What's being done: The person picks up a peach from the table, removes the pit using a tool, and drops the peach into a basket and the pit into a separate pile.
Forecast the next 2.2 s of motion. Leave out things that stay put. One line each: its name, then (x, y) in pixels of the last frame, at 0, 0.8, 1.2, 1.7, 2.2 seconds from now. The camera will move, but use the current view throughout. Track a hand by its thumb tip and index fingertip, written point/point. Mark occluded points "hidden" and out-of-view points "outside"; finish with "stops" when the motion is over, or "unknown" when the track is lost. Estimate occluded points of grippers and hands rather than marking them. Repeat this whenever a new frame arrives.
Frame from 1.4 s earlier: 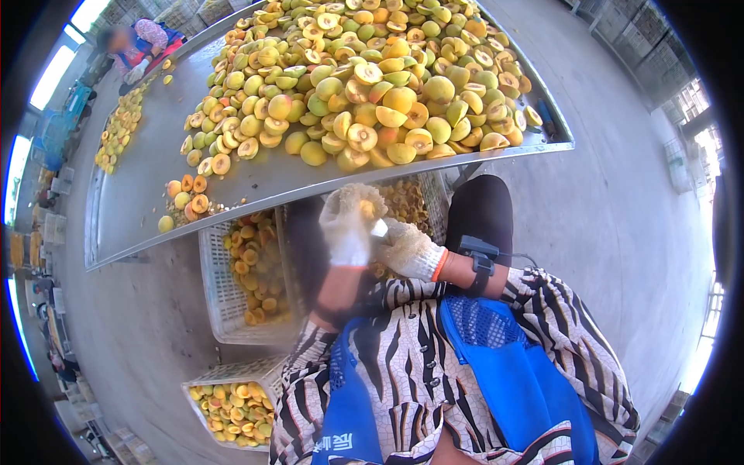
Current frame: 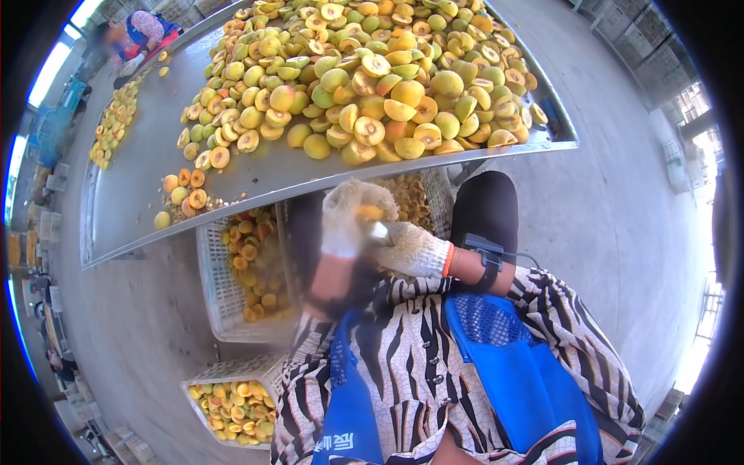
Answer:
yellow peach half: (369, 214) (295, 208) hidden hidden hidden
metal pitting tool: (379, 232) (387, 231) (384, 209) (411, 201) (402, 204)
yellow peach half: (317, 146) (317, 146) (317, 146) (322, 147) (353, 200)
left hand: (352, 184)/(372, 197) (264, 190)/(282, 188) (286, 165)/(265, 157) (327, 150)/(313, 138) (334, 189)/(355, 182)
right hand: (371, 253)/(373, 253) (385, 240)/(389, 227) (383, 222)/(390, 217) (399, 211)/(407, 206) (391, 216)/(402, 207)

